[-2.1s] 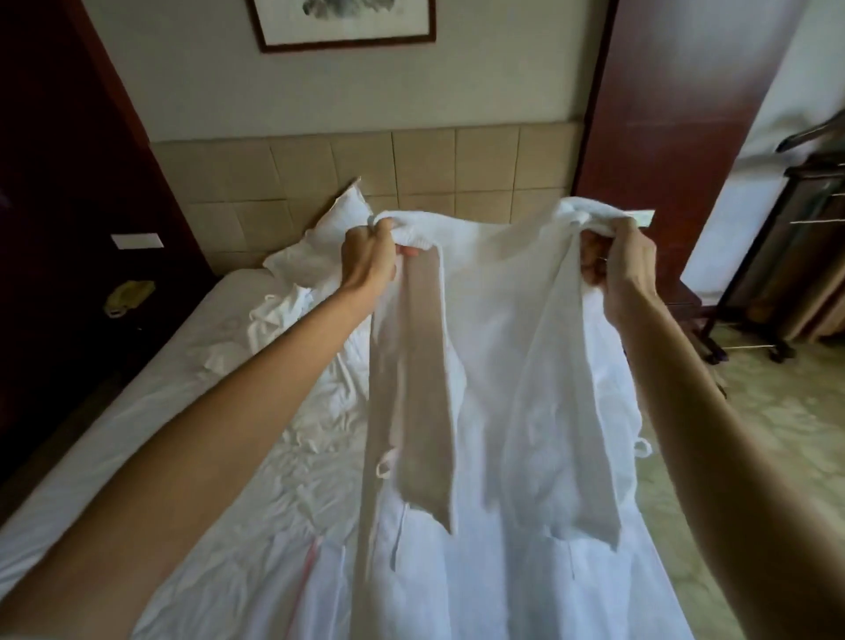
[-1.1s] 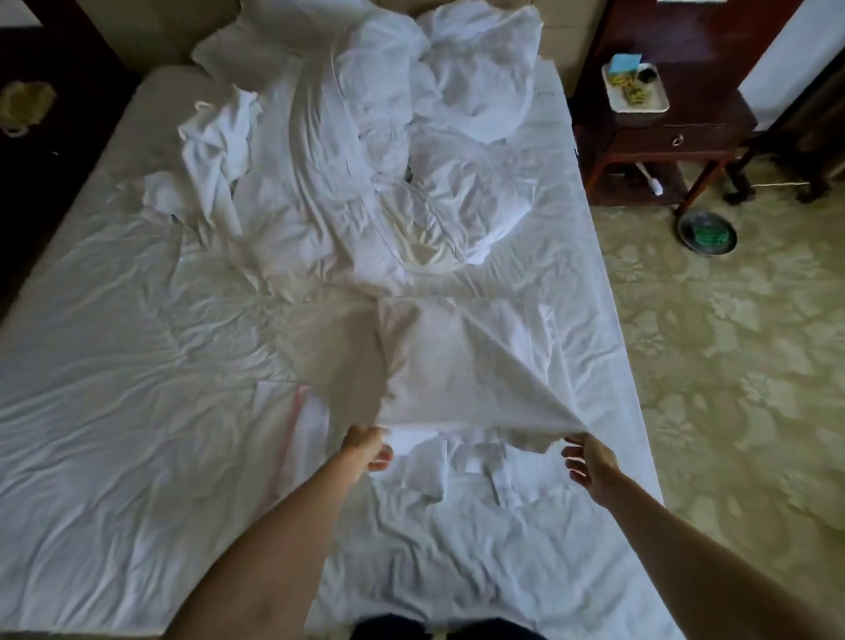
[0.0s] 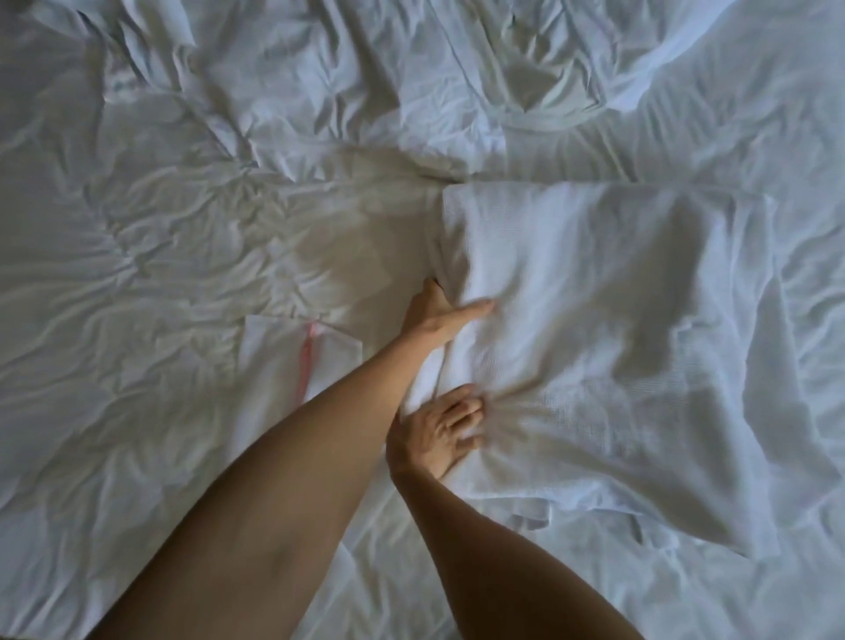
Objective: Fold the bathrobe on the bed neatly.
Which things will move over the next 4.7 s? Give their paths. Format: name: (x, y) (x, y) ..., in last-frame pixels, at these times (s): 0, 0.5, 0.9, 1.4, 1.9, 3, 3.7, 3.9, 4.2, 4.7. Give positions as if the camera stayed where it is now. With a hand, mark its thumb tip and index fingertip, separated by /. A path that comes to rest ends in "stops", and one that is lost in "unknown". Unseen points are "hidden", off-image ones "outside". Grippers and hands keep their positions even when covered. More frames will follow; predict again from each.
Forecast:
white waffle bathrobe: (614, 356) (693, 369) (727, 392) (705, 365) (778, 458) (702, 488) (48, 604) outside outside outside
left hand: (494, 299)/(444, 290) (736, 294)/(697, 264) (835, 321)/(783, 289) (653, 283)/(623, 263) (712, 389)/(699, 388) (698, 496)/(644, 464) outside/(12, 607) outside outside outside
right hand: (408, 413)/(473, 395) (721, 452)/(705, 440) (815, 417)/(801, 398) (749, 281)/(750, 252) outside (757, 503)/(726, 476) outside/(103, 547) outside outside outside

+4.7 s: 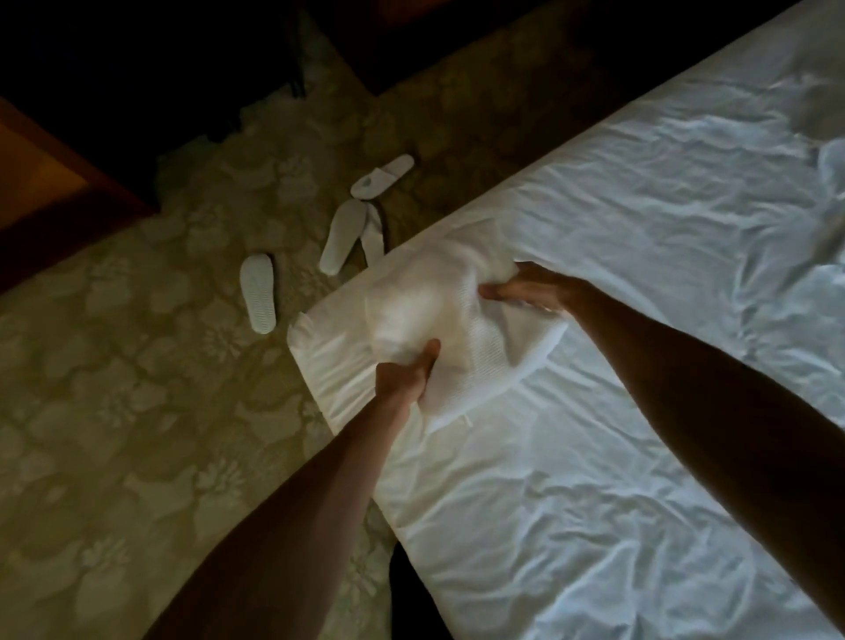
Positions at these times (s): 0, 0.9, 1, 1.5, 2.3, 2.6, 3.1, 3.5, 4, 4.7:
white waffle bathrobe: (459, 323) (479, 302) stops
white waffle bathrobe: outside outside outside outside outside outside outside (835, 404) (817, 446) (758, 471)
left hand: (445, 335)/(420, 357) (644, 312)/(614, 260) (702, 338)/(683, 285) outside outside outside outside (718, 420)/(728, 421) (725, 364)/(689, 345) (674, 377)/(642, 378)
right hand: (471, 286)/(488, 275) (658, 326)/(678, 320) (725, 357)/(746, 352) outside outside outside outside (782, 572)/(744, 574) outside outside

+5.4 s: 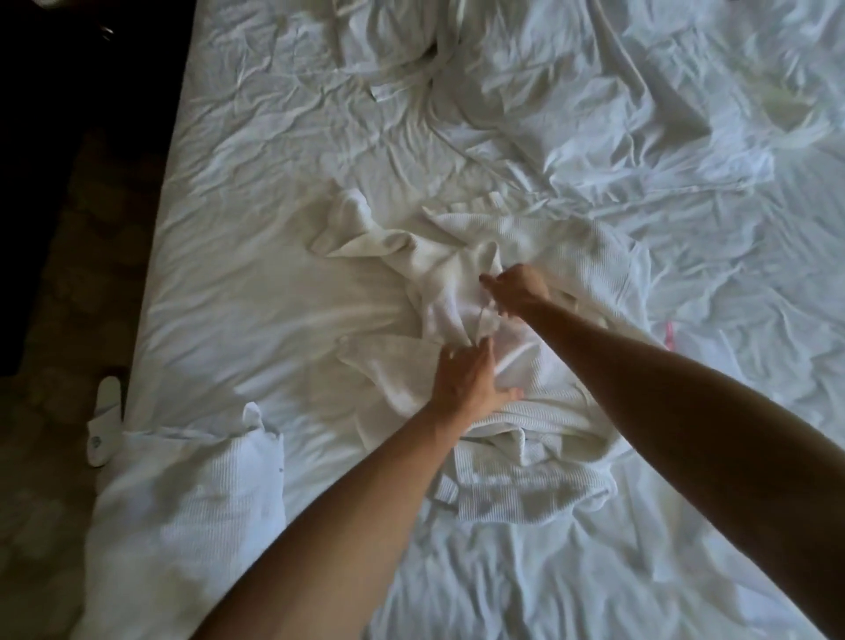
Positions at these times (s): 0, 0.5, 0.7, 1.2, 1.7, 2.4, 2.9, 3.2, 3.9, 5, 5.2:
white waffle bathrobe: (508, 350) (496, 364) (491, 371) (489, 351) outside (541, 211) (493, 299) (491, 294) (486, 298) (491, 368) (503, 369)
left hand: (519, 391)/(487, 343) (477, 452)/(458, 449) (466, 477)/(447, 473) (398, 392)/(393, 384) outside (119, 228)/(134, 195) (412, 449)/(404, 439) (398, 270)/(359, 258) (406, 271)/(402, 266) (424, 333)/(415, 343) (482, 428)/(478, 440)
right hand: (475, 276)/(500, 288) (474, 293)/(504, 289) (460, 293)/(481, 278) (469, 235)/(470, 235) unknown

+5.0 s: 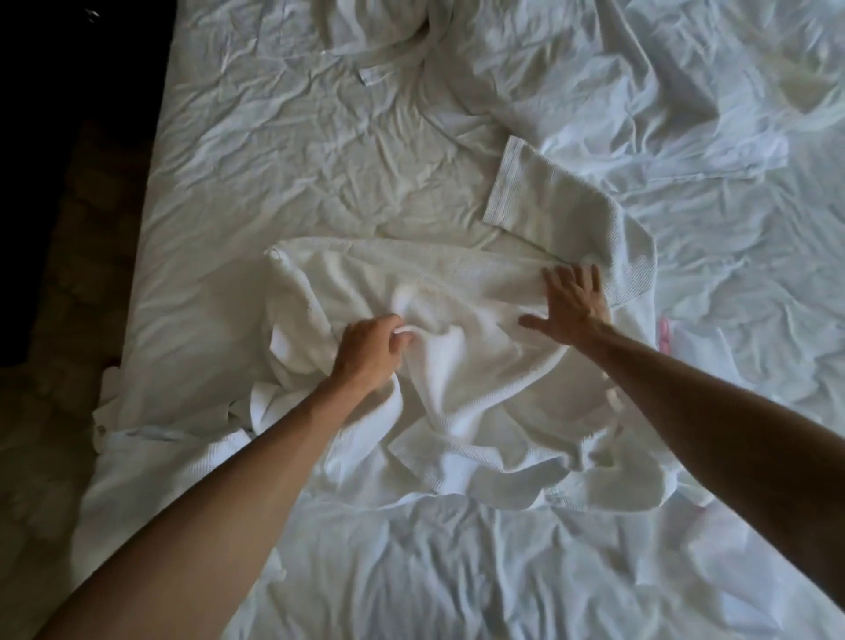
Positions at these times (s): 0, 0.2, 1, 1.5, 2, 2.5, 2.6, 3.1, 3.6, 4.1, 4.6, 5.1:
white waffle bathrobe: (475, 369) (487, 371) (470, 384) (379, 391) (394, 401) (392, 398) (385, 403) (382, 399) (395, 380) (396, 428) (374, 168) hidden
left hand: (406, 334)/(397, 343) (462, 432)/(458, 444) (471, 269)/(466, 293) (253, 381)/(252, 390) (378, 346)/(366, 321) (368, 353)/(361, 362) (360, 374)/(354, 384) (372, 303)/(333, 310) (437, 242)/(416, 260) (343, 279)/(344, 315) outside unknown
right hand: (519, 324)/(547, 279) (572, 333)/(595, 284) (454, 323)/(465, 293) (400, 290)/(417, 294) (423, 454)/(438, 440) (451, 320)/(458, 325) (420, 308)/(431, 319) (387, 315)/(390, 315) (428, 268)/(423, 250) (360, 334)/(365, 320) outside unknown

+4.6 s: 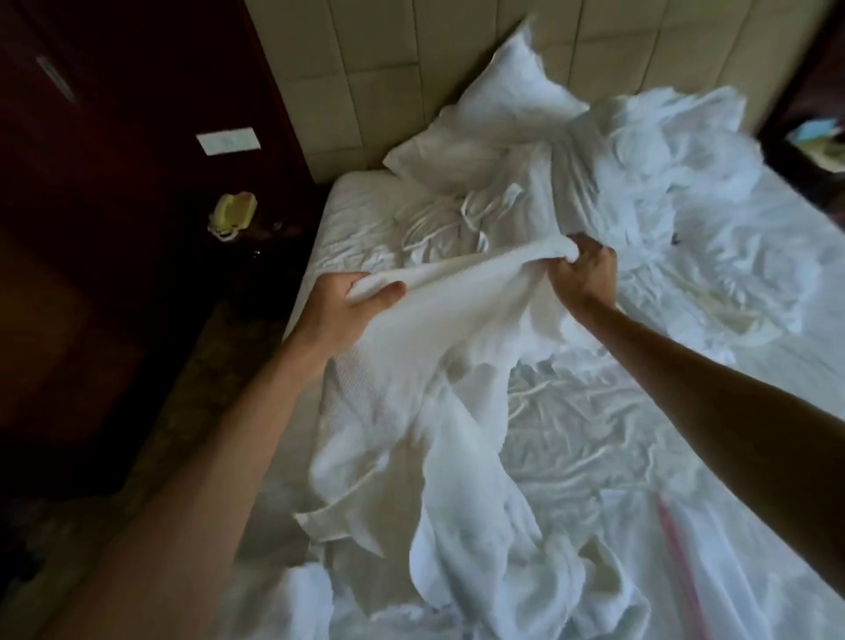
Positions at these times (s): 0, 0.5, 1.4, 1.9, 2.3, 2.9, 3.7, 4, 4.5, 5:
white waffle bathrobe: (449, 409) (580, 41) (437, 378) (625, 388) (684, 476) (625, 475) (634, 476) (711, 439) outside outside
left hand: (404, 285)/(369, 315) outside (331, 410)/(293, 383) (453, 358)/(429, 371) (602, 420)/(589, 433) (527, 478)/(539, 466) (554, 454)/(541, 435) (562, 359)/(541, 340) outside unknown
right hand: (553, 254)/(551, 256) outside (599, 213)/(566, 202) outside outside (827, 603)/(813, 539) (796, 533)/(785, 524) outside outside unknown

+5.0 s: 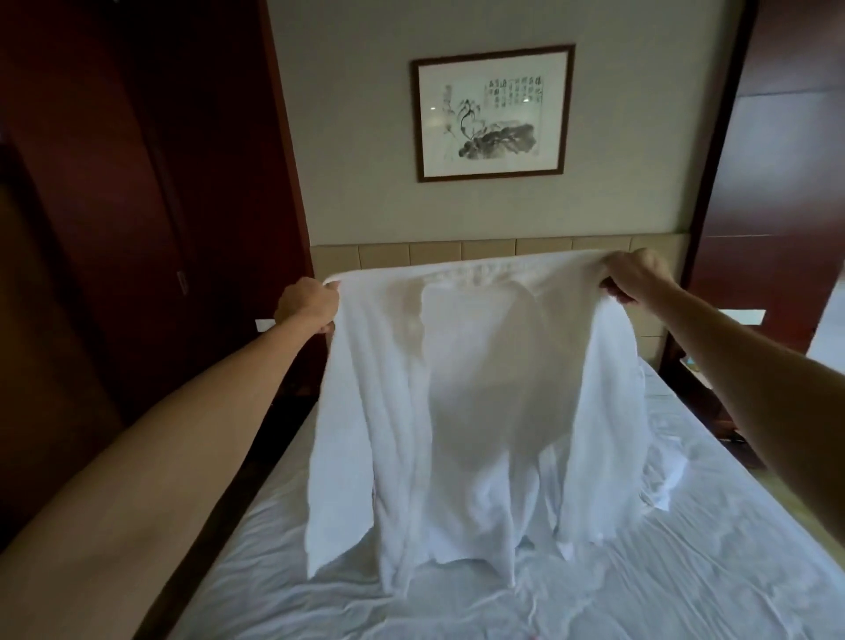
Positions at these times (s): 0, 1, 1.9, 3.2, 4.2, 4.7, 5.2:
white waffle bathrobe: (475, 402) (397, 619) (434, 532) outside outside outside outside
left hand: (334, 281)/(323, 306) (201, 256)/(228, 269) (361, 407)/(373, 415) (357, 602)/(341, 627) (545, 606)/(526, 601) (469, 594)/(461, 589) (467, 621)/(466, 603)
right hand: (616, 269)/(603, 293) (628, 246)/(595, 261) (505, 405)/(496, 409) outside outside (514, 582)/(526, 573) (543, 618)/(550, 605)

